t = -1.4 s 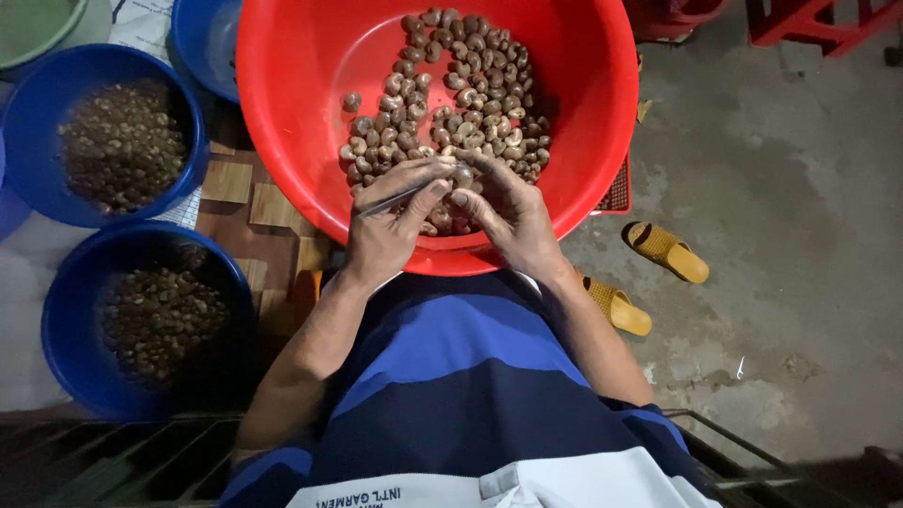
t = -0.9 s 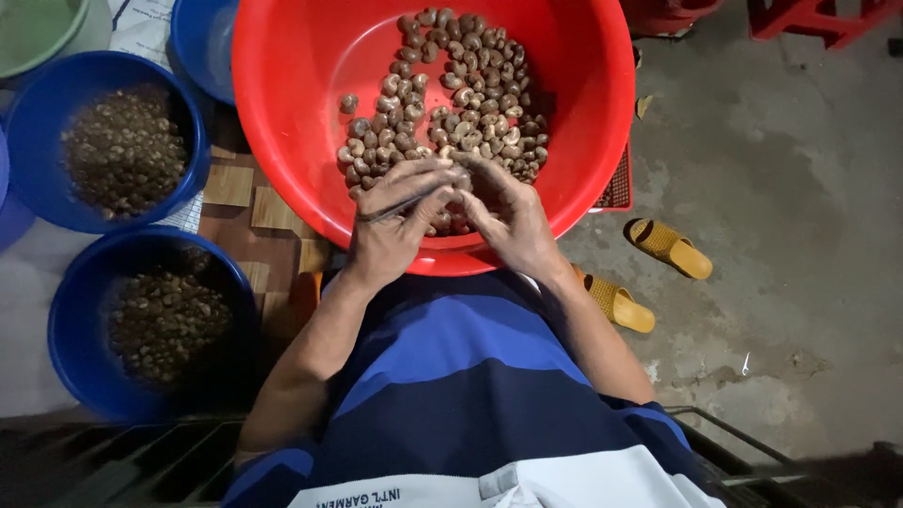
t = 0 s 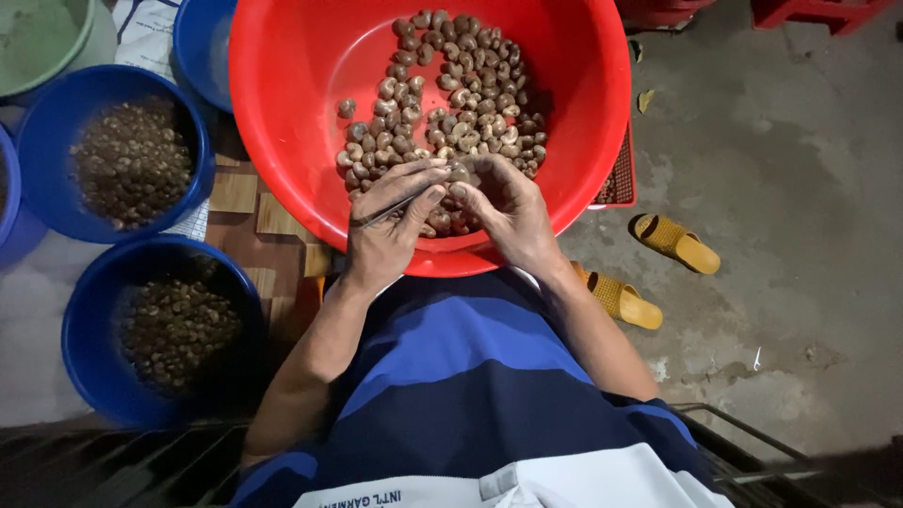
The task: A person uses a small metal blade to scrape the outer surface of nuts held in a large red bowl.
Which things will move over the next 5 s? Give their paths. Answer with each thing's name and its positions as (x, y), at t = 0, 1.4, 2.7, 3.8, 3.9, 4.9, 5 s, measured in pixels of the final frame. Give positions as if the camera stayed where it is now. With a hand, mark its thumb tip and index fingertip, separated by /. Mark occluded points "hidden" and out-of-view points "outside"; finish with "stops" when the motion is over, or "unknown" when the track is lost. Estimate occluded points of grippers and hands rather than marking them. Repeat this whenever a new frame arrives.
small metal blade: (394, 207) (390, 206) (330, 180) (339, 186) (343, 187) (387, 200) (390, 207)
brown cashew nut: hidden hidden hidden (426, 117) (456, 137) (502, 184) (503, 182)
left hand: (441, 189)/(447, 172) (445, 189)/(451, 175) (380, 157)/(389, 149) (385, 167)/(393, 153) (393, 167)/(401, 160) (425, 190)/(429, 177) (429, 200)/(437, 188)
right hand: (449, 185)/(454, 165) (454, 193)/(463, 159) (656, 14)/outside (426, 133)/(426, 103) (444, 160)/(449, 125) (483, 217)/(494, 192) (483, 213)/(496, 186)

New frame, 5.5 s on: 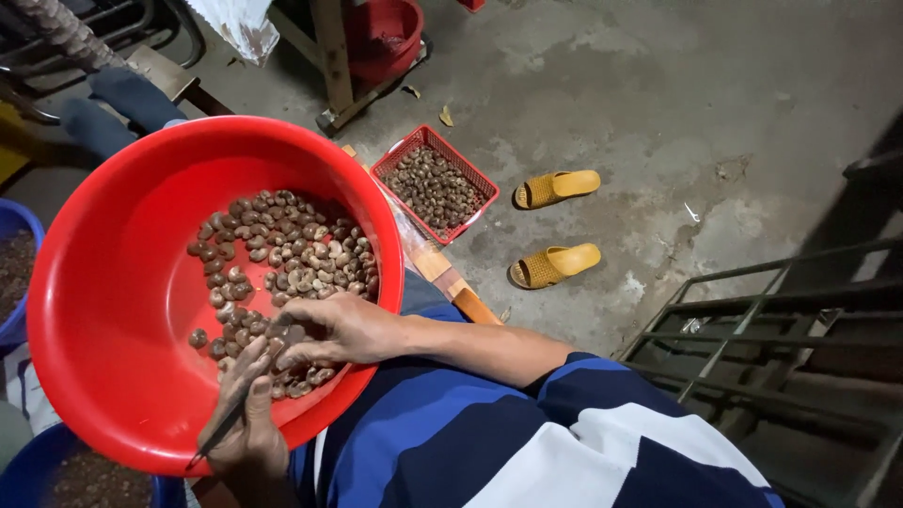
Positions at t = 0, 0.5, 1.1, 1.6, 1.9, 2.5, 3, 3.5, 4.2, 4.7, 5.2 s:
small metal blade: (230, 419) (223, 417) (214, 429) (215, 429) (211, 431) (217, 422) (228, 418) (198, 432) (210, 428) (159, 450) (167, 447)
brown cashew nut: (289, 334) (280, 348) (273, 354) (265, 360) (261, 362) (259, 357) (261, 358) hidden hidden hidden hidden
left hand: (267, 374)/(264, 359) (269, 374)/(263, 362) (251, 384)/(251, 369) (242, 386)/(242, 370) (240, 390)/(237, 372) (242, 385)/(243, 367) (258, 382)/(258, 368) (221, 381)/(223, 371) (241, 377)/(235, 365) (172, 405)/(164, 392) (169, 416)/(168, 399)
right hand: (289, 365)/(277, 338) (279, 371)/(267, 334) (279, 366)/(254, 345) (269, 379)/(248, 349) (273, 373)/(240, 349) (271, 371)/(237, 341) (271, 377)/(241, 349) (290, 288)/(277, 259) (445, 210)/(477, 200) (286, 161)/(262, 159) (224, 342)/(225, 326)

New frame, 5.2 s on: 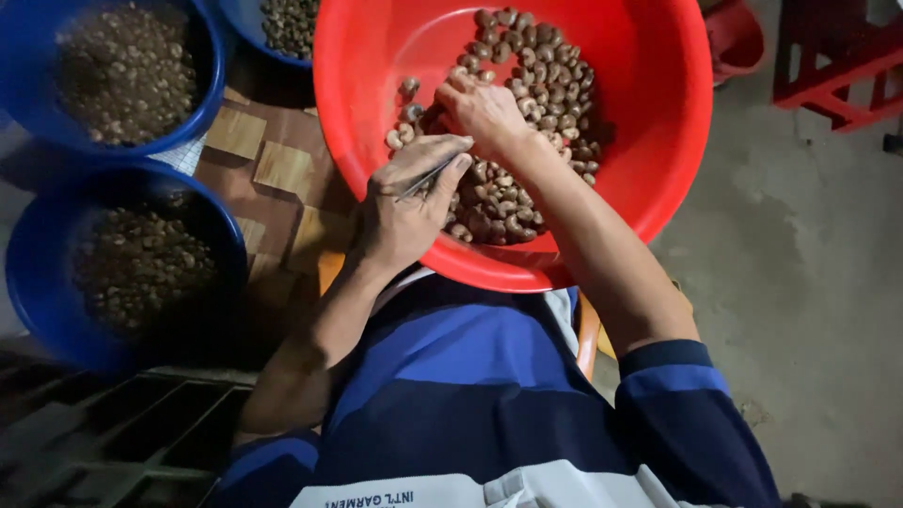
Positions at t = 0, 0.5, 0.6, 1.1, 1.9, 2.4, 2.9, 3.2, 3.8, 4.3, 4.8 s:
small metal blade: (425, 176) (430, 180) (431, 177) (484, 212) (491, 216) (485, 213) (491, 217) (490, 218) (493, 222) (487, 218) (483, 215)
brown cashew nut: hidden hidden (500, 105) (545, 200) (547, 200) (557, 208) (555, 208) (552, 211) stops
left hand: (461, 160)/(467, 144) (470, 163)/(474, 148) (466, 163)/(475, 144) (540, 212)/(546, 196) (539, 215)/(548, 197) (538, 216)/(547, 200) (544, 221)/(551, 206) (544, 221)/(554, 207) (547, 222)/(557, 208) (547, 220)/(554, 206) (537, 218)/(544, 207)
right hand: (433, 115)/(446, 105) (480, 127)/(471, 83) (501, 119)/(497, 98) (550, 221)/(570, 172) (534, 214)/(550, 180) (542, 221)/(558, 184) (535, 221)/(556, 185) (528, 222)/(561, 186) (526, 220)/(562, 186) (530, 225)/(560, 190) (530, 223)/(555, 191)

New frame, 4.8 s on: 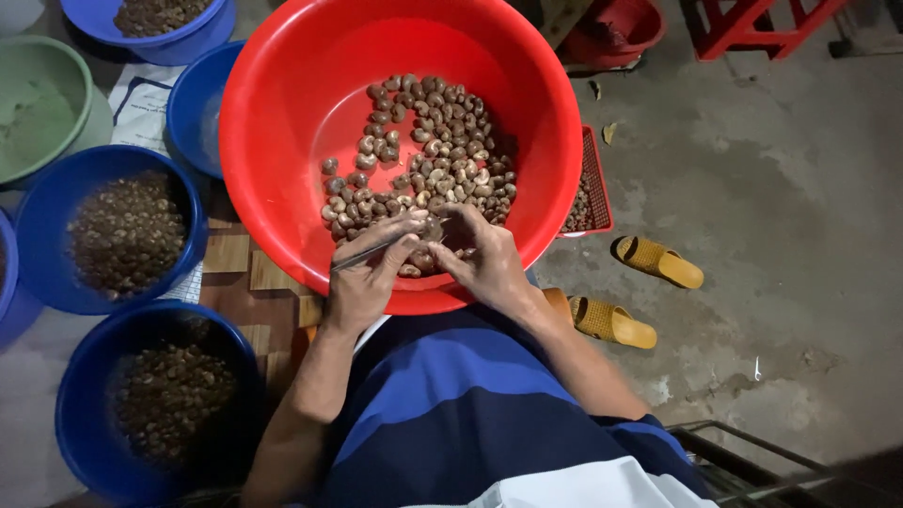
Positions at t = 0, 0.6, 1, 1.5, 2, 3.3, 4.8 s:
right hand: (424, 245)/(431, 211) (436, 240)/(424, 213) (443, 229)/(426, 212) (433, 241)/(421, 204) (438, 236)/(423, 203) (436, 235)/(427, 196) (572, 276)/(576, 273)

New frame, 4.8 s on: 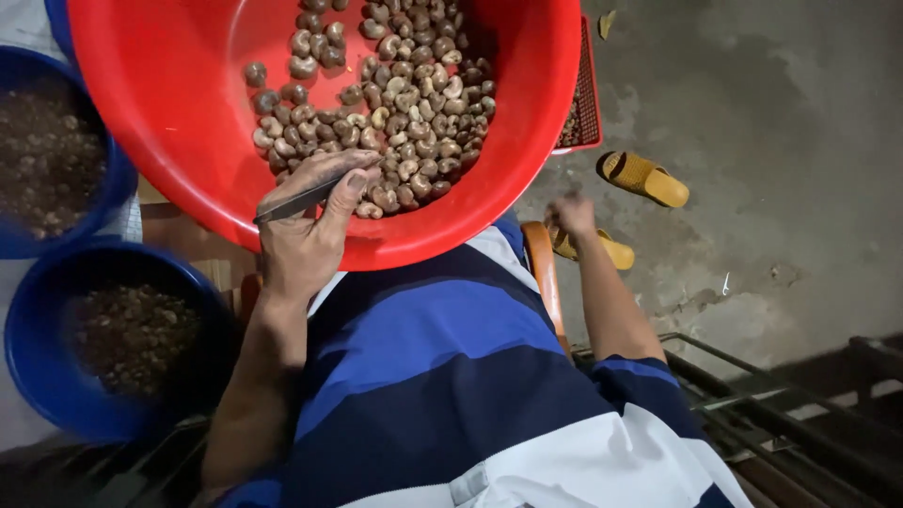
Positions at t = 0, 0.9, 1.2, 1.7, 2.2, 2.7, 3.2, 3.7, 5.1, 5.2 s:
small metal blade: (301, 199) (203, 188) (191, 195) (163, 197) (173, 192) (298, 212) (296, 219) (300, 218) (312, 217) (307, 215)
brown cashew nut: hidden hidden hidden hidden (285, 65) (367, 145) (389, 163) (391, 167) (387, 173) (386, 175)
left hand: (363, 172)/(369, 165) (254, 158)/(275, 143) (234, 159)/(252, 141) (191, 154)/(193, 123) (206, 153)/(210, 123) (348, 183)/(351, 157) (360, 194)/(365, 171) (362, 203)/(367, 181) (370, 194)/(373, 174) (362, 191)/(367, 173)
right hand: (553, 202)/(558, 198) (381, 300)/(383, 280) (393, 291)/(400, 288) (304, 68)/(280, 40) (293, 76)/(285, 57) (371, 161)/(354, 130) (379, 188)/(372, 138) (378, 195)/(379, 136) (373, 191)/(371, 139) (376, 192)/(370, 144)

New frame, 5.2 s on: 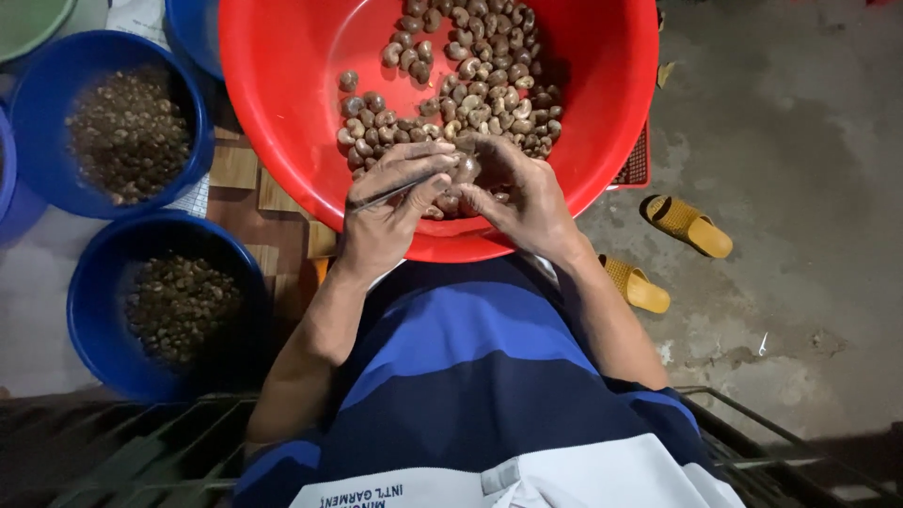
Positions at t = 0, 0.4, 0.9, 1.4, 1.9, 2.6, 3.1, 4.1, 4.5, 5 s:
small metal blade: (394, 192) (405, 198) (399, 192) (399, 196) (393, 196) (392, 198) (391, 200) (386, 183) (298, 170) (296, 151)
left hand: (446, 177)/(452, 162) (462, 190)/(466, 169) (449, 182)/(456, 163) (455, 183)/(460, 166) (449, 183)/(457, 167) (446, 182)/(453, 163) (447, 182)/(454, 163) (440, 160)/(446, 154) (353, 131)/(368, 129) (339, 118)/(343, 110)
right hand: (454, 182)/(457, 138) (461, 181)/(461, 138) (460, 184)/(465, 141) (455, 188)/(465, 146) (464, 178)/(464, 134) (464, 182)/(456, 131) (459, 189)/(455, 134) (593, 211)/(602, 208) (681, 55)/(714, 17) (475, 219)/(418, 195)

